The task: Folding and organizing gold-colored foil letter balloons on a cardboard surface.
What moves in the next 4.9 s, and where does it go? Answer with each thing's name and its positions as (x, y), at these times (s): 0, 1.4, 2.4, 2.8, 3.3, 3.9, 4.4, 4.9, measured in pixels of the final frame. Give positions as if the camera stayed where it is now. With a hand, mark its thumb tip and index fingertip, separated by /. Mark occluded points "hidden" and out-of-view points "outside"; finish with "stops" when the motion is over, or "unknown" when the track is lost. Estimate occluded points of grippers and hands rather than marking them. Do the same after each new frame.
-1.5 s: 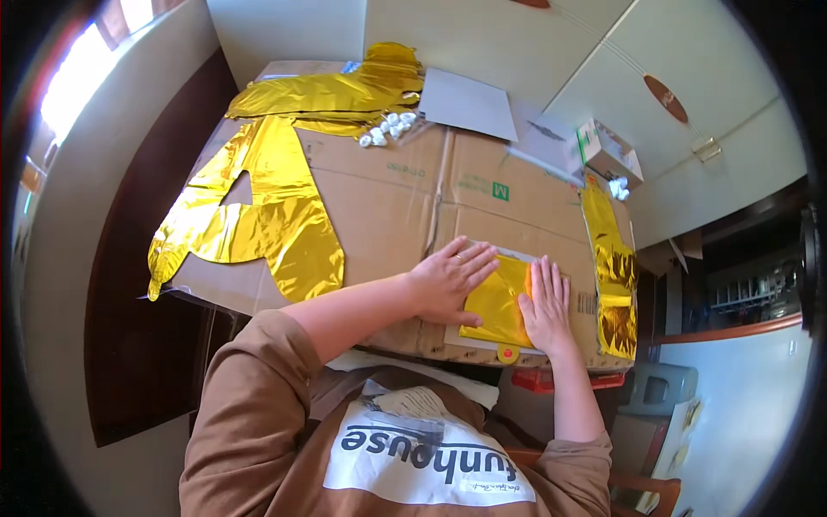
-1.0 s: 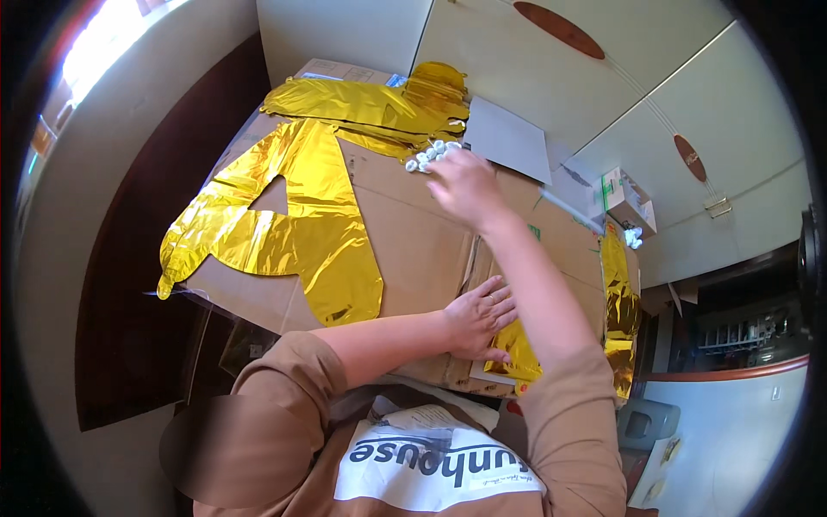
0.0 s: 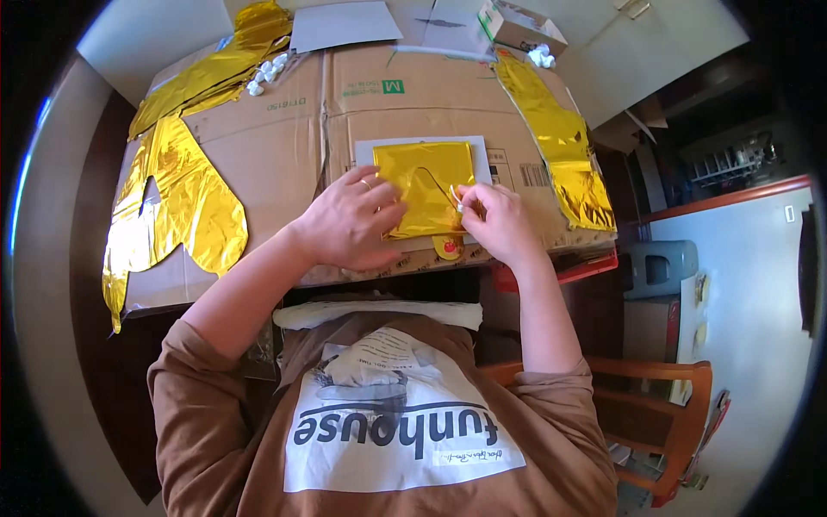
folded gold foil balloon: (425, 189) (434, 176) (436, 183) (437, 163) (435, 156) (441, 135) (435, 167) (427, 185)
small white ribbon coil: (461, 207) (435, 209) (435, 209) (436, 185) hidden hidden hidden hidden
left hand: (398, 240)/(399, 203) (395, 195)/(402, 182) (395, 181)/(402, 165) (398, 176)/(402, 160) (400, 165)/(400, 149) (403, 128)/(397, 113) (390, 197)/(397, 181) (388, 215)/(400, 194)
right hand: (467, 207)/(472, 203) (458, 257)/(455, 227) (453, 247)/(451, 233) (464, 200)/(467, 190) (437, 183)/(441, 165) (437, 190)/(431, 170) (458, 246)/(455, 230) (441, 169)/(450, 139)

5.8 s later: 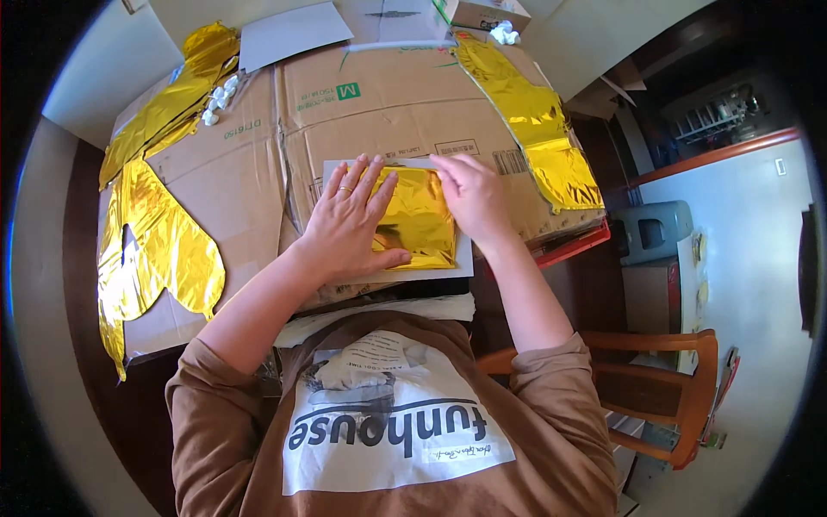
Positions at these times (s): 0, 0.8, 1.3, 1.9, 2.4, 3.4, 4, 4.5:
folded gold foil balloon: (411, 217) (389, 219) stops
clear plastic bag with warning text: hidden hidden hidden hidden hidden hidden (396, 30) (388, 14)
left hand: (405, 252)/(390, 173) (393, 238)/(382, 159) (373, 255)/(369, 168) (390, 242)/(378, 161) (358, 248)/(335, 168) (384, 254)/(353, 182) (385, 256)/(360, 186) (337, 138)/(325, 77)
right hand: (447, 171)/(440, 157) (414, 219)/(434, 172) (401, 226)/(425, 170) (463, 164)/(456, 146) (410, 218)/(428, 172) unknown

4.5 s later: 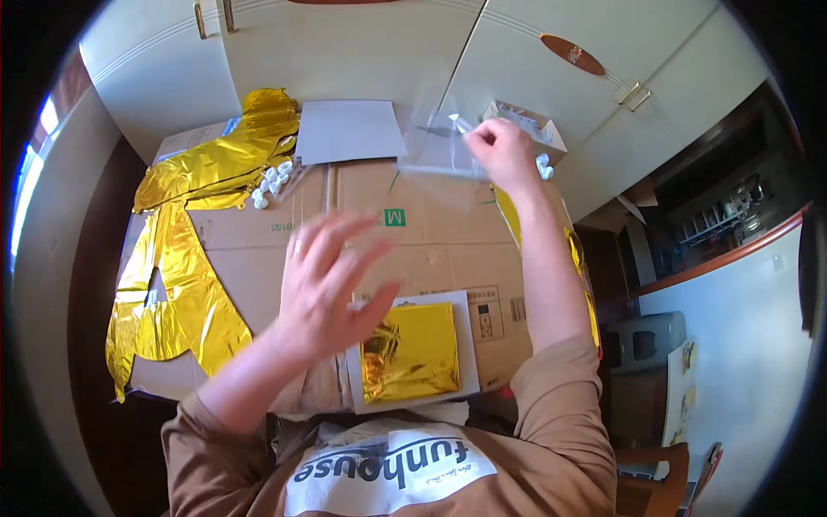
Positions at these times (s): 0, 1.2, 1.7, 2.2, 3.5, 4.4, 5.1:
folded gold foil balloon: (408, 352) (408, 352) (463, 426) (445, 400) (425, 396) (388, 445) (378, 416)
white backing card: (411, 352) (411, 352) (460, 416) (443, 392) (424, 388) (391, 441) (379, 411)
clear plastic bag with warning text: (442, 145) (395, 262) (403, 298) (408, 314) (409, 340) (387, 415) (375, 389)
left hand: (387, 289)/(389, 238) (363, 286)/(362, 283) (368, 332)/(371, 327) (371, 356)/(375, 350) (359, 371)/(362, 358) (350, 477)/(356, 435) (356, 467)/(295, 391)
right hand: (464, 137)/(471, 140) (480, 404)/(488, 392) (492, 434)/(485, 427) (475, 409)/(470, 402) (448, 417)/(440, 408) (468, 474)/(443, 431) (470, 407)/(447, 399)

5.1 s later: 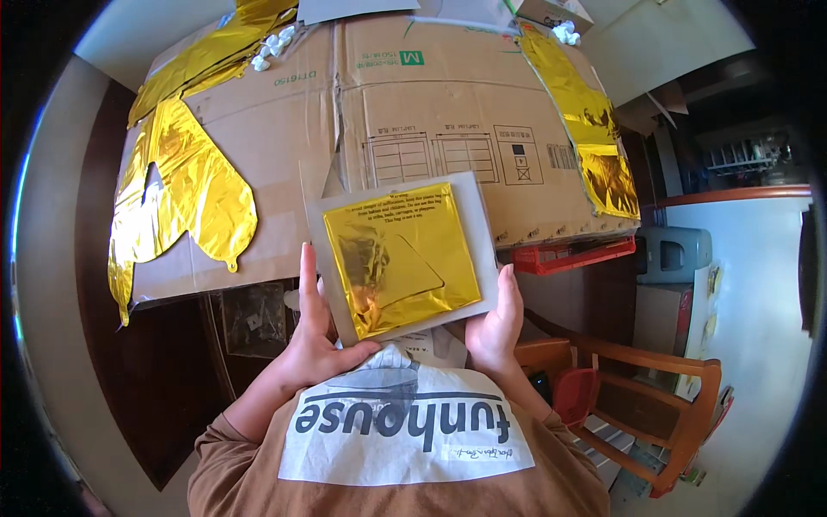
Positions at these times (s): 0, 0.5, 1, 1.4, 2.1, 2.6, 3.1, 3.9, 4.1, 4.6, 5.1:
folded gold foil balloon: (402, 260) (415, 267) (421, 241) (425, 237) (424, 218) (419, 217) (417, 210) (419, 176) stops
white backing card: (403, 260) (411, 268) (419, 243) (421, 234) (420, 214) (421, 210) (415, 203) (419, 174) stops
clear plastic bag with warning text: (398, 238) (410, 261) (419, 242) (421, 237) (420, 219) (421, 215) (415, 208) (421, 179) stops
left hand: (376, 342)/(301, 245) (382, 351)/(329, 257) (374, 317)/(346, 246) (373, 305)/(349, 245) (389, 294)/(374, 221) (382, 281)/(384, 239) (393, 278)/(398, 237) (409, 228)/(399, 190) (444, 225)/(458, 157) (430, 242)/(443, 225) (443, 247)/(441, 232)
right hand: (510, 265)/(482, 257) (505, 277)/(484, 281) (488, 297)/(478, 271) (482, 287)/(475, 279) (476, 270)/(479, 273) (473, 270)/(478, 270) (467, 264)/(476, 231) (477, 230)/(478, 208) (476, 231)/(475, 207) (492, 174)/(490, 153) (319, 43)/(312, 45)

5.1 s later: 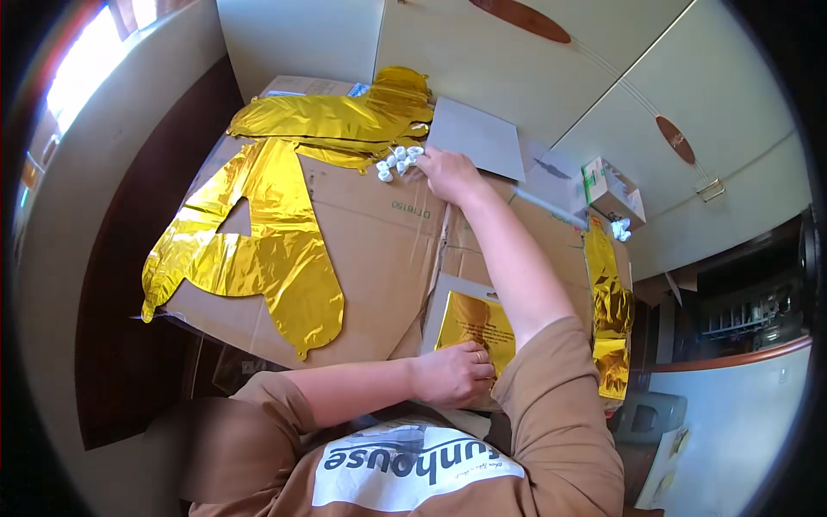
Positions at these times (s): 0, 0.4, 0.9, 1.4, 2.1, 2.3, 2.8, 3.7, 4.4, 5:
clear plastic bag with warning text: (470, 333) (470, 333) (473, 333) (470, 330) (472, 328) (472, 328) (471, 332) (478, 348) stops
thin clear straw: hidden (520, 278) (498, 412) (528, 359) (528, 359) (528, 359) (528, 359) hidden hidden hidden
left hand: (474, 398)/(477, 386) (465, 393)/(473, 383) (471, 378)/(479, 376) (471, 382)/(479, 378) (486, 387)/(506, 386) (488, 389)/(509, 390) (486, 394)/(507, 397) (488, 420)/(504, 410) (243, 369)/(236, 361) (229, 366)/(213, 347)
right hand: (431, 173)/(424, 171) (513, 281)/(515, 269) (495, 430)/(499, 423) (505, 393)/(518, 371) (515, 393)/(523, 383) (514, 406)/(521, 399) (516, 405)/(525, 401) (504, 417)/(515, 414) (507, 413)/(515, 410) (511, 422)/(521, 415)

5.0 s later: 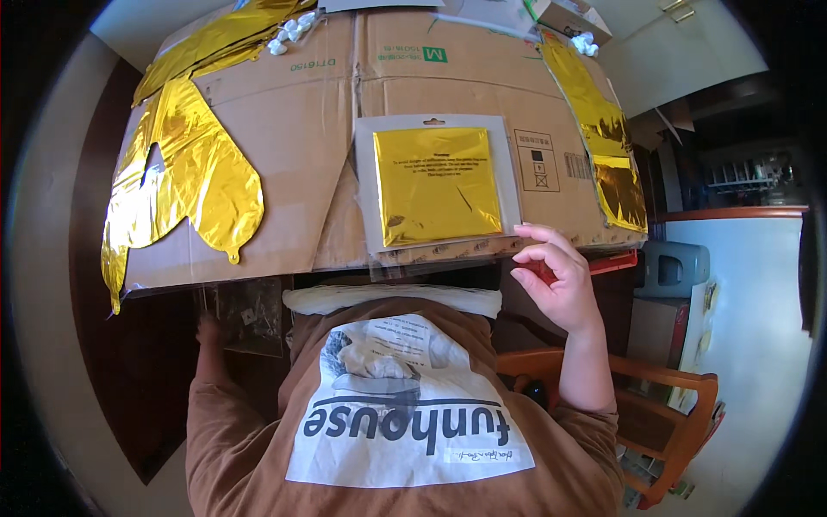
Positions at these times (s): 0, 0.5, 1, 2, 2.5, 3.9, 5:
folded gold foil balloon: (437, 185) (437, 185) (437, 185) (457, 222) (528, 230) hidden hidden
white backing card: (437, 182) (437, 182) (437, 182) (462, 216) (537, 226) hidden hidden
clear plastic bag with warning text: (437, 187) (437, 187) (444, 204) (453, 216) (516, 221) hidden hidden
left hand: (229, 323)/(209, 313) (350, 309)/(348, 278) (376, 271)/(374, 261) (417, 277)/(448, 242) (415, 268)/(454, 251) (407, 305)/(416, 288) (217, 196)/(205, 208)
right hand: (514, 273)/(522, 260) (501, 257)/(501, 224) (502, 264)/(509, 257) (496, 276)/(484, 287) (608, 204)/(587, 184) (562, 235)/(567, 230) (233, 191)/(237, 180)

